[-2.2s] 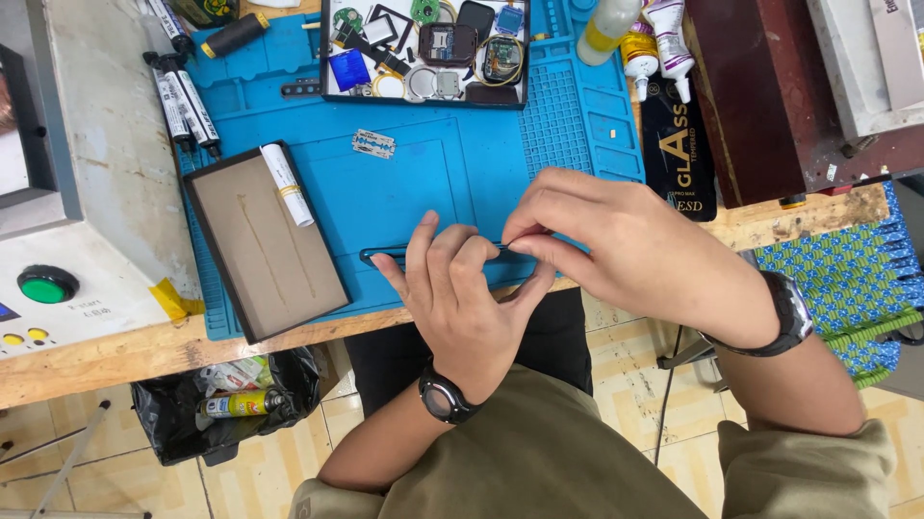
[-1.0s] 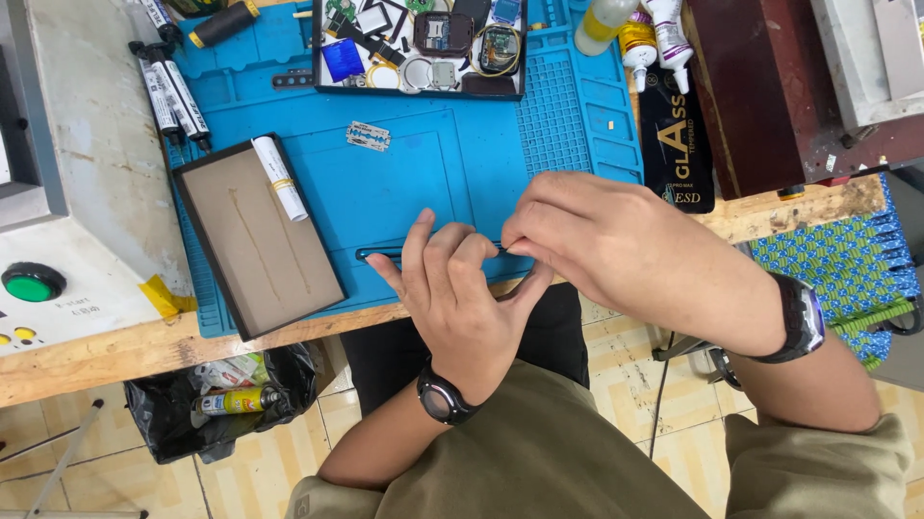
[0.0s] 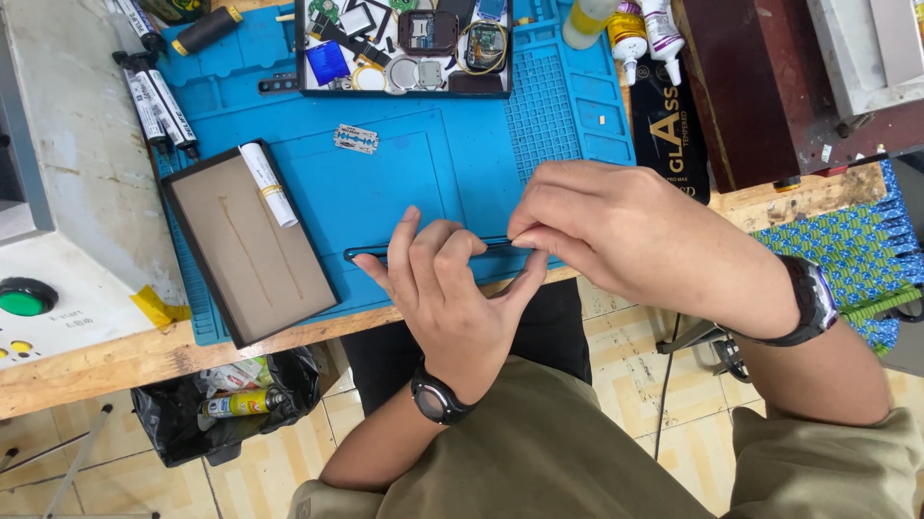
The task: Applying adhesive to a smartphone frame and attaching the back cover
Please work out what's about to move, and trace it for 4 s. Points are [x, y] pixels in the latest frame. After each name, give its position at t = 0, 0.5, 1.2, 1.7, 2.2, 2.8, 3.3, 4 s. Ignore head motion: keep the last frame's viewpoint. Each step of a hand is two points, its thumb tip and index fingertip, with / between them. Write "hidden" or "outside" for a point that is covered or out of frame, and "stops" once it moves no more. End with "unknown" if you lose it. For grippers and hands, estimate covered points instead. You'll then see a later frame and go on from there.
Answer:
left hand: [532, 240]/[473, 250] [530, 241]/[473, 252] [536, 241]/[479, 248] [536, 245]/[493, 256] [533, 241]/[493, 254] [535, 241]/[498, 254] stops
right hand: [520, 243]/[524, 239] [517, 244]/[529, 240] [538, 239]/[541, 240] [536, 246]/[537, 241] [525, 246]/[522, 238] [547, 245]/[533, 238] stops

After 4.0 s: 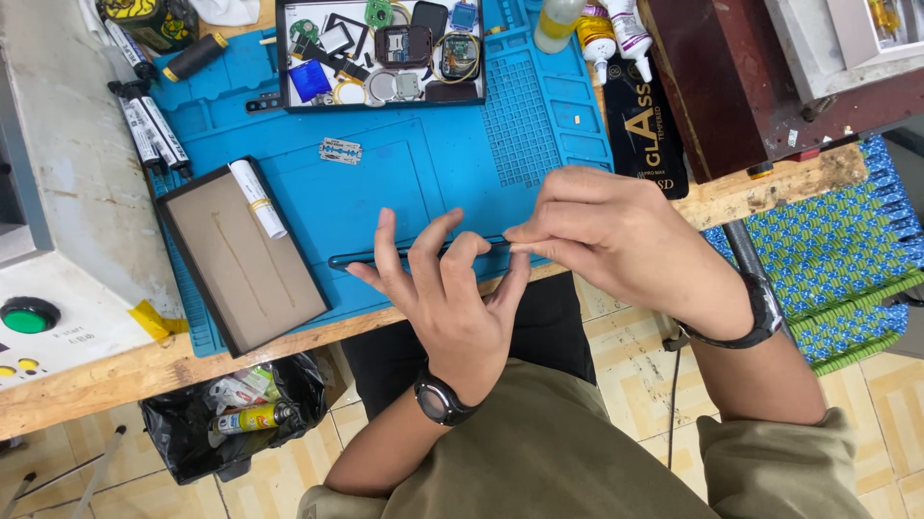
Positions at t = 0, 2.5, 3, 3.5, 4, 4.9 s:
dark teal smartphone: [422, 254] hidden hidden [487, 269] [429, 256] [422, 249]
right hand: [523, 245]/[509, 236] [555, 241]/[549, 251] [548, 247]/[545, 252] [553, 252]/[546, 250] [540, 245]/[543, 252] [552, 239]/[536, 243]

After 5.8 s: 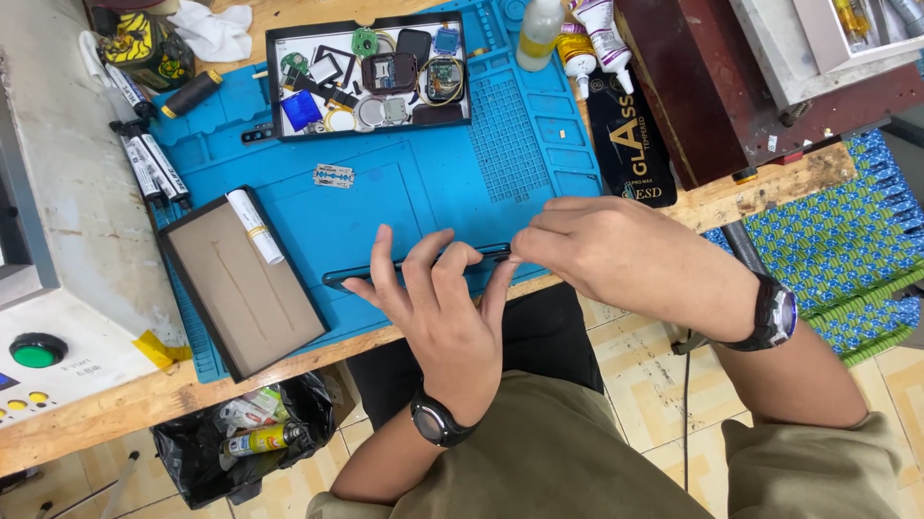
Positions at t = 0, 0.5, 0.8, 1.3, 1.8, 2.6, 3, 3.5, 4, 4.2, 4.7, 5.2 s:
dark teal smartphone: [416, 268] [417, 271] [417, 269] [419, 267] [419, 265] [419, 266] [419, 266] [418, 265] [419, 265] [419, 263] [418, 264] [417, 246]
left hand: [511, 253]/[474, 262] [513, 259]/[475, 264] [515, 255]/[476, 263] [514, 254]/[475, 261] [513, 252]/[474, 259] [515, 255]/[476, 263] [514, 253]/[475, 261] [516, 255]/[475, 261] [517, 254]/[473, 258] [515, 251]/[471, 256] [512, 251]/[471, 257] [508, 271]/[454, 217]
right hand: [546, 252]/[534, 259] [543, 257]/[536, 263] [549, 253]/[533, 263] [547, 254]/[534, 260] [547, 248]/[534, 260] [543, 255]/[532, 262] [547, 252]/[535, 261] [551, 249]/[537, 263] [547, 252]/[538, 262] [546, 253]/[541, 262] [546, 255]/[543, 266] [507, 210]/[524, 190]

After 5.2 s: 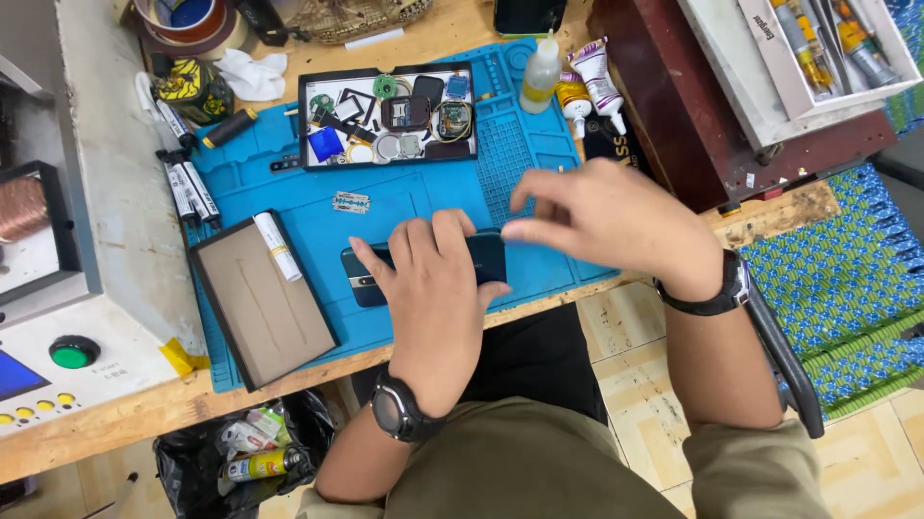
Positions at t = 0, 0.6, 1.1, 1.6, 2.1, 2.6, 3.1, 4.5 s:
clear squeeze bottle with yellow band: [540, 76] [536, 86] [586, 302] [571, 295] [613, 219] [546, 91] stops
thin translucent plastic strip: hidden [526, 244] [526, 244] [526, 244] [526, 244] [526, 244] [527, 251] [509, 264]
right hand: [508, 235]/[523, 218] [522, 87]/[561, 67] [564, 312]/[570, 265] [546, 305]/[554, 255] [590, 239]/[611, 190] [536, 109]/[557, 63] [525, 259]/[519, 253] [514, 266]/[520, 271]

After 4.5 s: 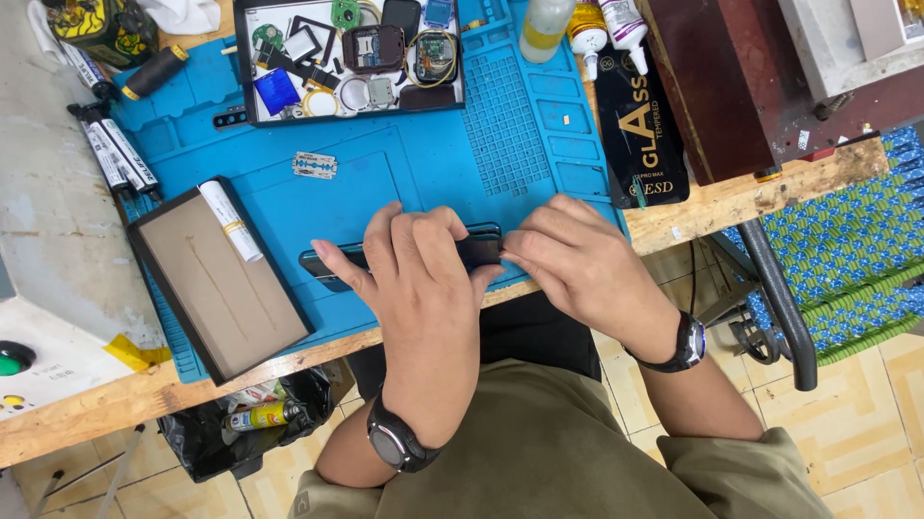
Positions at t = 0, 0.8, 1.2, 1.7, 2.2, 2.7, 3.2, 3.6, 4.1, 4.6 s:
dark teal smartphone: [403, 257] [401, 258] [400, 255] [409, 277] [402, 273] [397, 268] [381, 266] [371, 273] [365, 269] [363, 268]
left hand: [499, 279]/[448, 239] [500, 277]/[450, 241] [491, 290]/[453, 225] [500, 280]/[424, 214] [472, 259]/[421, 233] [468, 255]/[418, 223] [450, 243]/[394, 208] [436, 239]/[378, 207] [435, 237]/[409, 219] [432, 238]/[408, 215]
right hand: [507, 250]/[514, 254] [507, 256]/[516, 265] [502, 260]/[511, 259] [497, 277]/[534, 273] [521, 236]/[470, 259] [522, 229]/[509, 259] [522, 223]/[491, 235] [459, 234]/[492, 249] [451, 244]/[445, 240] [445, 251]/[456, 242]

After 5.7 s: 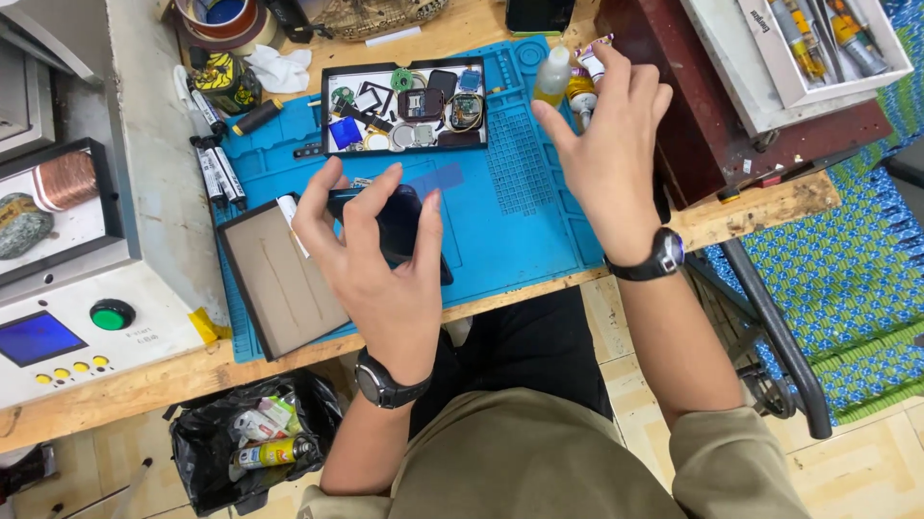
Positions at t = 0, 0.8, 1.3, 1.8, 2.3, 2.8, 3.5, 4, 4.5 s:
dark teal smartphone: [390, 231] [408, 216] [405, 225] [403, 230] [398, 242] [401, 246] [406, 245] stops
clear squeeze bottle with yellow band: [552, 81] [575, 244] [542, 248] [612, 189] [547, 76] [533, 75] stops
thin translucent plastic strip: [437, 180] [471, 179] [471, 189] [470, 198] [470, 212] [469, 222] [448, 241] stops
left hand: [429, 193]/[398, 171] [460, 196]/[416, 190] [448, 201]/[409, 193] [446, 208]/[411, 197] [446, 219]/[408, 217] [442, 228]/[406, 228] [450, 236]/[407, 229] stops
right hand: [538, 107]/[596, 48] [543, 264]/[553, 195] [512, 268]/[519, 204] [577, 206]/[596, 140] [539, 91]/[556, 49] [489, 184]/[483, 150] [454, 234]/[454, 234] [451, 234]/[453, 234] [461, 237]/[459, 238]

